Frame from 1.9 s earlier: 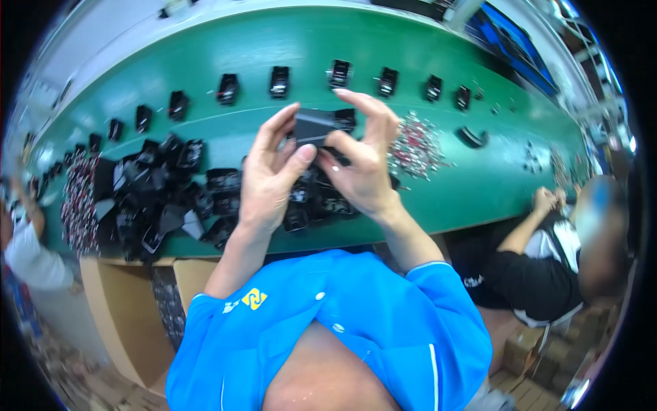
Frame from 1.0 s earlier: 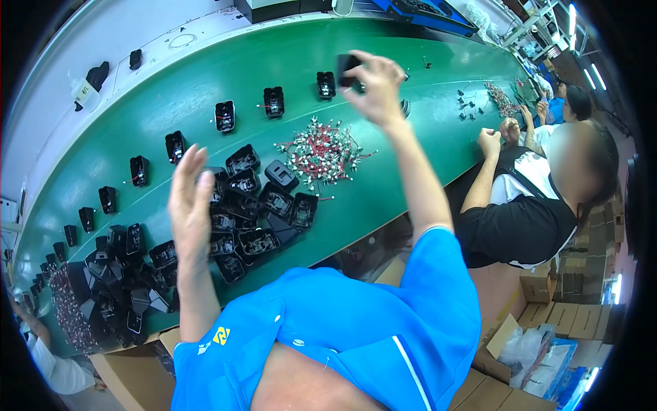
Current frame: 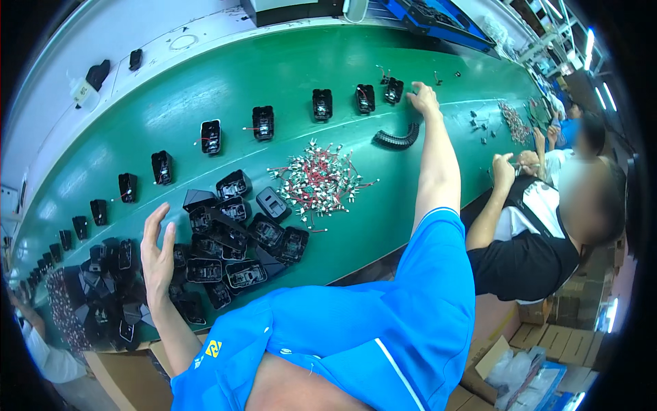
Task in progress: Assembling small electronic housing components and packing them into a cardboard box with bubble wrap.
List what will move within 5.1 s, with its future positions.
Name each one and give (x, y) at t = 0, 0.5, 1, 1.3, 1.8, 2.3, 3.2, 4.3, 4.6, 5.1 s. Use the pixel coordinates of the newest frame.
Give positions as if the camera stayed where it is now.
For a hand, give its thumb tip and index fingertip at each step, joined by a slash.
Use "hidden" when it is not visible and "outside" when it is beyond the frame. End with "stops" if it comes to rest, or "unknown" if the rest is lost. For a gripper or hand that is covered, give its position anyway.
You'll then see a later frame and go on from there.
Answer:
black plastic housing: (200, 199) (207, 196) (183, 174) (189, 210) (210, 226) (214, 216) (260, 204) hidden hidden hidden
small red wire with white connector: hidden (412, 94) (338, 174) (288, 195) (243, 264) (245, 246) hidden hidden hidden hidden
left hand: (172, 227)/(168, 209) (200, 200)/(202, 182) (188, 175)/(192, 154) (176, 213)/(179, 190) (190, 231)/(199, 197) (203, 236)/(197, 196) (252, 231)/(240, 192) (155, 253)/(146, 231) (137, 286)/(132, 270) (147, 382)/(138, 375)
right hand: (413, 95)/(413, 89) (415, 96)/(417, 90) (345, 181)/(352, 158) (294, 205)/(295, 180) (222, 253)/(217, 255) (229, 239)/(222, 241) (252, 227)/(257, 213) (359, 75)/(369, 69) (324, 68)/(321, 60) (67, 249)/(58, 250)

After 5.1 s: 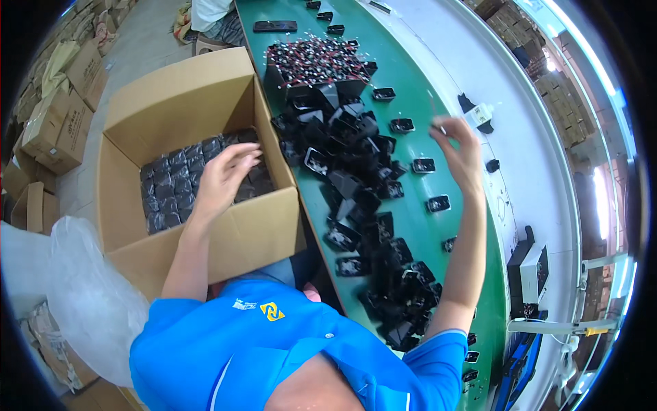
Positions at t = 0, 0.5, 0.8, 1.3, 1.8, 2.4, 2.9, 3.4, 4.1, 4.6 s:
left hand: (252, 163)/(260, 151) (212, 181)/(217, 170) (191, 171)/(197, 161) (225, 170)/(227, 165) (269, 214)/(274, 206) (265, 211)/(267, 204) (261, 185)/(263, 185) (265, 197)/(264, 198) (264, 188)/(261, 190) (261, 184)/(259, 184)
right hand: (433, 135)/(435, 123) (289, 50)/(291, 45) (284, 53)/(283, 51) (289, 69)/(288, 58) (227, 199)/(226, 191) (230, 202)/(232, 200) (234, 205)/(235, 199) unknown

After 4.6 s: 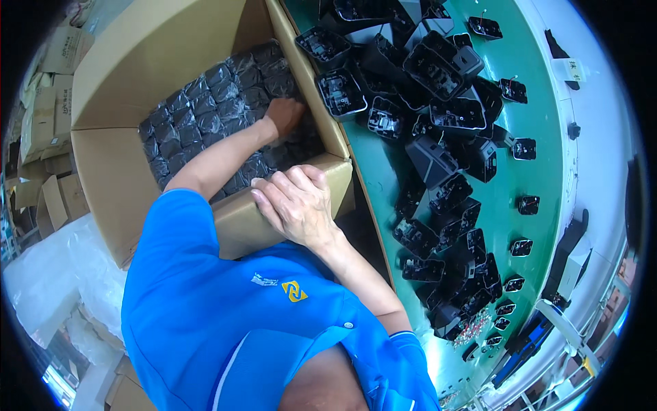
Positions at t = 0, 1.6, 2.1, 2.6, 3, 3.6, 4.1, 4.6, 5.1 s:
bunch of clear plastic bags: (277, 139) (252, 120) (273, 135) (277, 130) (270, 102) (284, 95) (256, 106) (272, 99) (269, 82)
left hand: (297, 113)/(295, 113) (250, 96)/(252, 92) (289, 112)/(295, 105) (300, 110)/(299, 110) (274, 73)/(279, 75) (290, 75)/(288, 75) (259, 86)/(257, 79) (278, 79)/(271, 76) (276, 60)/(272, 59)

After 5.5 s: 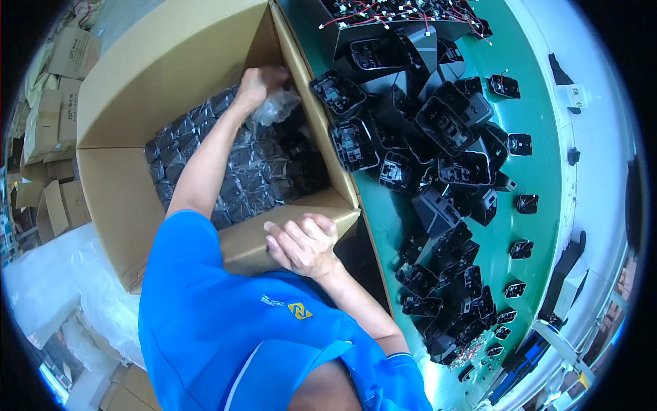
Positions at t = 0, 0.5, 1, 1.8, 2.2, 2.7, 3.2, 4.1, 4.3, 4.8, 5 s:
bunch of clear plastic bags: (274, 107) (260, 124) (297, 241) (299, 257) stops
bunch of clear plastic bags: hidden hidden hidden hidden hidden (295, 189) hidden hidden hidden (292, 178) (276, 173)
left hand: (277, 81)/(276, 86) (273, 88)/(273, 89) (297, 204)/(326, 217) (299, 188)/(302, 185) (296, 187)/(294, 185) (303, 164)/(307, 163) (278, 169)/(275, 164) (278, 167)/(277, 165) (281, 163)/(280, 160) (287, 176)/(285, 175) (276, 152)/(272, 153)
right hand: (272, 232)/(269, 223) (268, 240)/(268, 226) (285, 232)/(331, 166) (287, 246)/(288, 230) (286, 245)/(288, 230) (288, 241)/(288, 230) stops

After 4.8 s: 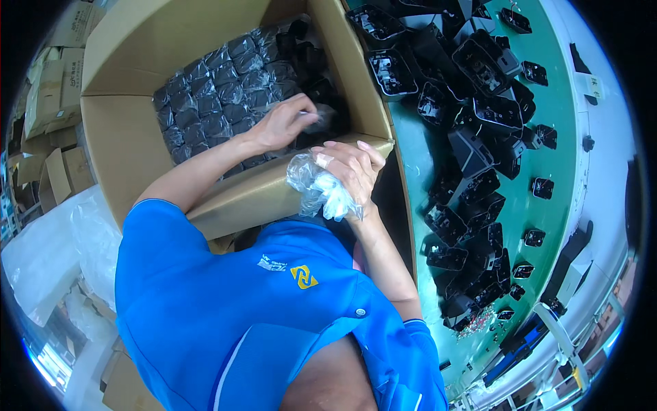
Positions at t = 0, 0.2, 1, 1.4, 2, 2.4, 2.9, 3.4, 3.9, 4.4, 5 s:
bunch of clear plastic bags: (323, 188) (323, 188) (324, 188) (320, 187) (320, 189) (322, 188) (321, 189) (319, 189) (338, 175) (371, 123) (355, 154)
bunch of clear plastic bags: (314, 119) (297, 115) (306, 119) (272, 102) (270, 89) (273, 83) (274, 75) (257, 72) (294, 57) hidden hidden
left hand: (309, 117)/(307, 116) (298, 94)/(294, 95) (300, 91)/(304, 85) (291, 79)/(293, 77) (273, 62)/(275, 59) (285, 64)/(281, 58) (279, 50)/(277, 51) (276, 44)/(274, 44) (302, 26)/(295, 35) (340, 84)/(361, 86) (278, 153)/(286, 144)

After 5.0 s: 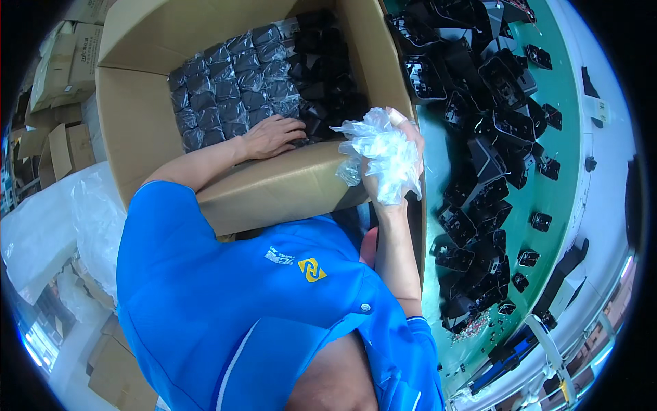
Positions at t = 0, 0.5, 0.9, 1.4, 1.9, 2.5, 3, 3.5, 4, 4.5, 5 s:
bunch of clear plastic bags: (382, 152) (379, 153) (378, 154) (376, 155) (375, 156) stops
bunch of clear plastic bags: hidden hidden (308, 107) (293, 107) (291, 99) (287, 90) (296, 94) (278, 79) (294, 79) (270, 72) (262, 69)
left hand: (293, 144)/(301, 136) (310, 138)/(310, 135) (316, 90)/(320, 87) (297, 104)/(299, 97) (295, 114)/(296, 106) (280, 89)/(282, 83) (293, 94)/(299, 89) (280, 70)/(284, 64) (293, 55)/(296, 50) (284, 55)/(288, 49) (268, 43)/(267, 41)
right hand: (362, 138)/(384, 113) (360, 139)/(385, 113) (358, 141)/(388, 116) (361, 139)/(388, 116) (358, 137)/(383, 115) (359, 137)/(384, 117) (358, 135)/(383, 119) (357, 137)/(380, 121) (360, 139)/(379, 128) (356, 141)/(376, 128) (361, 141)/(383, 126)

